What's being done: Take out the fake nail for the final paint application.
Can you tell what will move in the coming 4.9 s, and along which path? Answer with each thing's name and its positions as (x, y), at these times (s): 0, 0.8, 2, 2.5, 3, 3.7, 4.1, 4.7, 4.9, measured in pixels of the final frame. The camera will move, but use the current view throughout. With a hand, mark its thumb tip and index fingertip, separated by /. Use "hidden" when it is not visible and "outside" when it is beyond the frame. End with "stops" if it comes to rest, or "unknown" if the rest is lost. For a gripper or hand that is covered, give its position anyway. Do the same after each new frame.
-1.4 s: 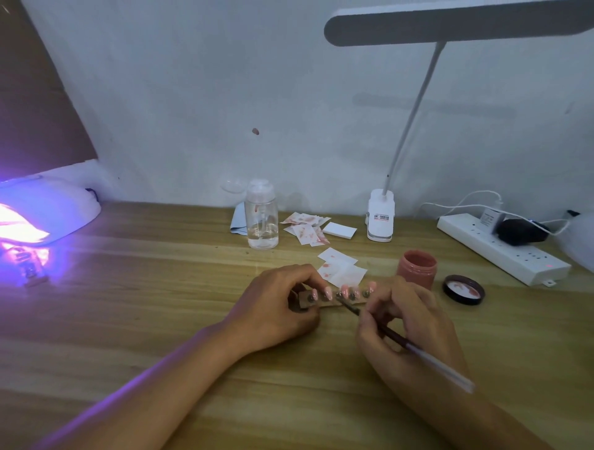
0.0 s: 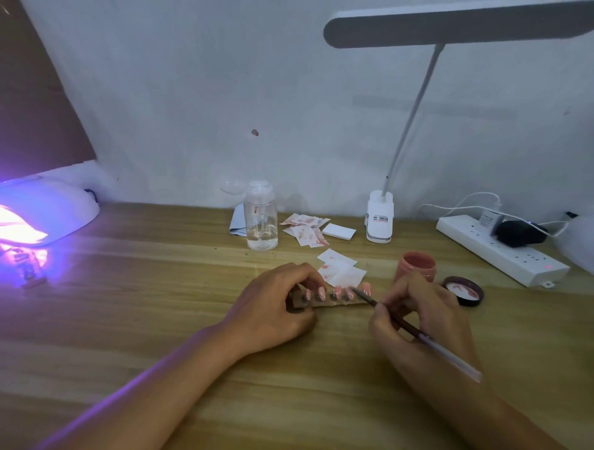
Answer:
thin nail brush: (417, 334) (413, 335) (413, 335) (432, 345) (431, 345) (390, 347) (393, 352) (431, 321) (513, 279)
left hand: (310, 311)/(326, 291) (310, 311)/(325, 292) (308, 312)/(324, 293) (310, 308)/(324, 291) (310, 307)/(320, 287) (324, 304)/(319, 286) (325, 306)/(321, 288) (318, 299)/(315, 277) (315, 297)/(316, 268)
right hand: (372, 311)/(381, 311) (372, 316)/(381, 315) (373, 316)/(381, 315) (381, 322)/(390, 319) (380, 323)/(386, 318) (351, 320)/(355, 317) (356, 331)/(360, 324) (392, 273)/(388, 268) (456, 280)/(481, 264)

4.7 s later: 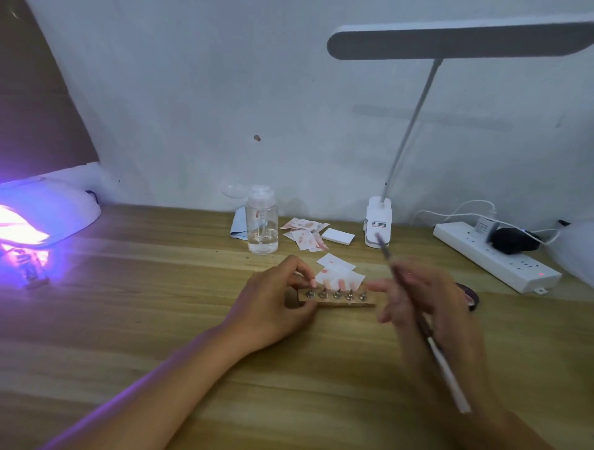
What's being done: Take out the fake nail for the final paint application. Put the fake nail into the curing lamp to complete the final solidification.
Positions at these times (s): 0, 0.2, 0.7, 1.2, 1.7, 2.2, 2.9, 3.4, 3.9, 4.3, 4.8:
wooden stand with pink fake nails: (336, 298) (334, 296) (333, 297) (333, 297) (333, 297) (333, 297) (333, 297) (333, 297) (478, 304) outside outside
thin nail brush: (423, 324) (496, 286) (516, 281) (555, 280) (537, 281) (530, 250) (424, 266) (421, 276) stops
pink gel jar: (412, 275) (412, 275) (425, 277) (472, 297) (483, 298) (461, 262) (371, 253) stops
black jar lid: (470, 297) (470, 297) (495, 296) (540, 288) (534, 293) (493, 249) (373, 237) stops
left hand: (316, 303)/(313, 282) (313, 301)/(314, 273) (441, 293)/(406, 254) (497, 322)/(486, 269) (502, 322)/(489, 262) (486, 281)/(451, 215) (384, 260)/(367, 230) (362, 238)/(345, 207) (292, 203)/(311, 236) (499, 253)/(518, 290) outside
right hand: (387, 279)/(384, 275) (448, 286)/(472, 271) (459, 293)/(495, 277) (493, 308)/(514, 264) (502, 269)/(503, 280) (495, 217)/(483, 266) (420, 273)/(408, 269) (377, 297)/(368, 275) (512, 335)/(510, 317) outside outside

